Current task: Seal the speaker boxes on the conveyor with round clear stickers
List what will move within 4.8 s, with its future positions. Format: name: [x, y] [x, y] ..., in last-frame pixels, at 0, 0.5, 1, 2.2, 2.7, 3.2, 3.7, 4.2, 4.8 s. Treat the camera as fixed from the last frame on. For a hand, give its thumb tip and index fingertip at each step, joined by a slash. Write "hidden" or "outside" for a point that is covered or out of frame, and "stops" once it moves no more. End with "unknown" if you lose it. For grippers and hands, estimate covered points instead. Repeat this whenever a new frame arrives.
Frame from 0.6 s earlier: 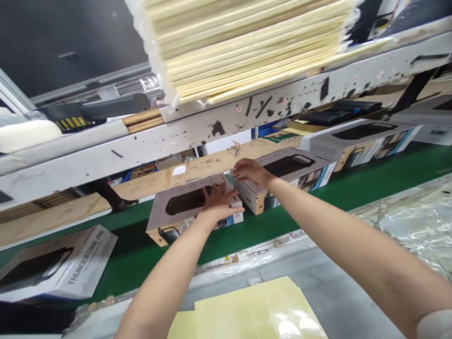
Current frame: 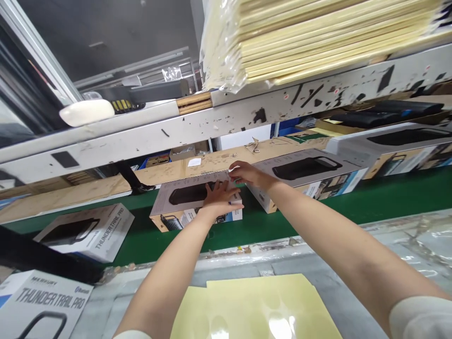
yellow sticker backing sheet: [192, 315] [192, 315] [192, 315] [192, 315] [192, 315] [192, 315] [182, 332] [243, 327] [234, 316]
yellow sheet of round stickers: [265, 311] [265, 311] [265, 311] [265, 311] [265, 311] [265, 311] [274, 330] outside [273, 331]
speaker box: [196, 201] [193, 202] [190, 202] [183, 204] [180, 205] [178, 206] [155, 217] stops
round clear sticker: [231, 172] [228, 175] [228, 173] [221, 182] hidden hidden hidden hidden hidden
left hand: [244, 205]/[239, 192] [240, 207]/[236, 192] [238, 207]/[234, 194] [229, 208]/[226, 195] [215, 186]/[217, 180] [200, 186]/[202, 187] [180, 308]/[175, 295] [250, 294]/[250, 286] [223, 282]/[227, 270]
right hand: [226, 176]/[231, 170] [225, 176]/[227, 175] [225, 171]/[227, 172] [217, 180]/[217, 182] [214, 191]/[215, 188] [235, 242]/[224, 237] outside outside/[293, 331] outside

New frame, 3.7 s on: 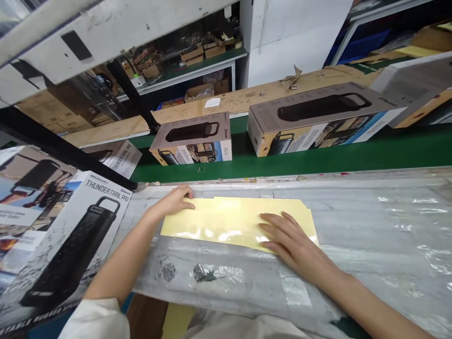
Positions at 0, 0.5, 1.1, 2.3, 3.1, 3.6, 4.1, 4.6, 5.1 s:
yellow sticker backing sheet: [194, 218] [238, 222] [232, 217] [255, 221] stops
yellow sheet of round stickers: [261, 224] [271, 228] [263, 226] stops
speaker box: [321, 118] [321, 118] [321, 118] [321, 118] [321, 118] [321, 118] [321, 118] [321, 118] [270, 126]
round clear sticker: hidden hidden hidden hidden hidden hidden [238, 210] [306, 147] [282, 104]
left hand: [193, 208]/[190, 200] [248, 205]/[249, 200] [227, 196]/[231, 190] [229, 204]/[232, 199] [230, 203]/[235, 208] [229, 204]/[234, 208] [229, 203]/[233, 208] [230, 212]/[243, 222] [266, 138]/[271, 126]
right hand: [268, 240]/[259, 227] [291, 228]/[277, 221] [259, 246]/[253, 231] [235, 231]/[229, 235] [250, 230]/[237, 209] [252, 232]/[233, 209] [253, 235]/[235, 210] [297, 188]/[311, 151] [285, 130]/[279, 106]

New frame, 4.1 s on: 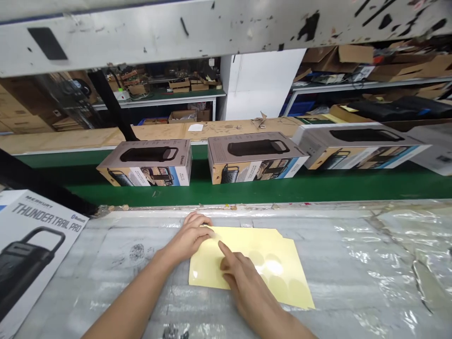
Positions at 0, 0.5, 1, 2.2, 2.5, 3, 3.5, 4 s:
speaker box: [256, 156] [256, 156] [252, 153] [234, 154] [230, 155] [223, 155] [215, 140] [215, 140]
round clear sticker: [220, 244] [283, 182] [259, 141] [199, 142] [193, 144] [192, 143] [212, 138] [242, 162]
left hand: [209, 234]/[214, 240] [211, 245]/[224, 257] [245, 167]/[250, 157] [207, 154]/[198, 153] [205, 156]/[203, 149] [194, 155]/[193, 144] [205, 142]/[214, 139] [231, 156]/[244, 153]
right hand: [235, 274]/[218, 245] [278, 221]/[287, 186] [262, 162]/[257, 141] [197, 143]/[201, 139] [194, 149]/[194, 142] [195, 147]/[194, 140] [221, 143]/[219, 135] [239, 153]/[230, 147]

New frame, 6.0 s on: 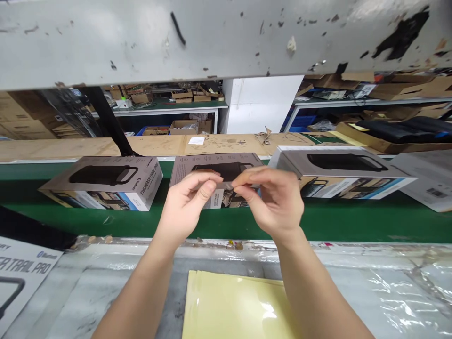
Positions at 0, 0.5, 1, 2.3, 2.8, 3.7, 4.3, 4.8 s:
speaker box: [218, 179] [218, 179] [218, 179] [218, 179] [218, 179] [203, 187] [198, 187] [193, 189]
round clear sticker: [226, 186] [219, 198] [220, 205] [211, 189] [191, 181] [151, 174] [148, 173] [148, 172]
left hand: [217, 181]/[224, 182] [214, 179]/[224, 184] [221, 191]/[227, 193] [203, 186]/[202, 182] [179, 172]/[181, 170] [162, 180]/[162, 177] [159, 181]/[159, 178] [155, 181]/[155, 177]
right hand: [236, 187]/[245, 184] [243, 202]/[231, 207] [239, 212]/[230, 226] [226, 192]/[251, 188] [202, 179]/[221, 165] [149, 175]/[148, 164] [150, 175]/[145, 166] [150, 175]/[142, 166]

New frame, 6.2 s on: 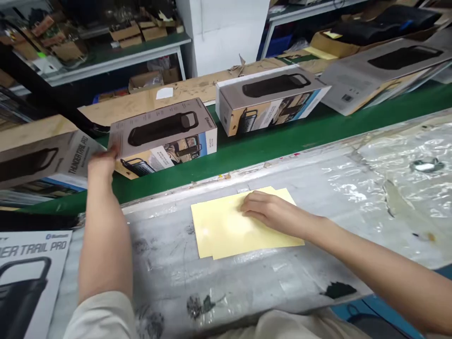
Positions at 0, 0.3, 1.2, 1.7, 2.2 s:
yellow sheet of round stickers: [251, 226] [255, 223] [266, 225] [270, 225] [270, 225]
round clear sticker: hidden hidden hidden [257, 233] [271, 222]
right hand: [247, 211]/[241, 217] [252, 232]/[248, 239] [258, 234]/[250, 243] [258, 238]/[250, 242] [285, 216]/[278, 195]

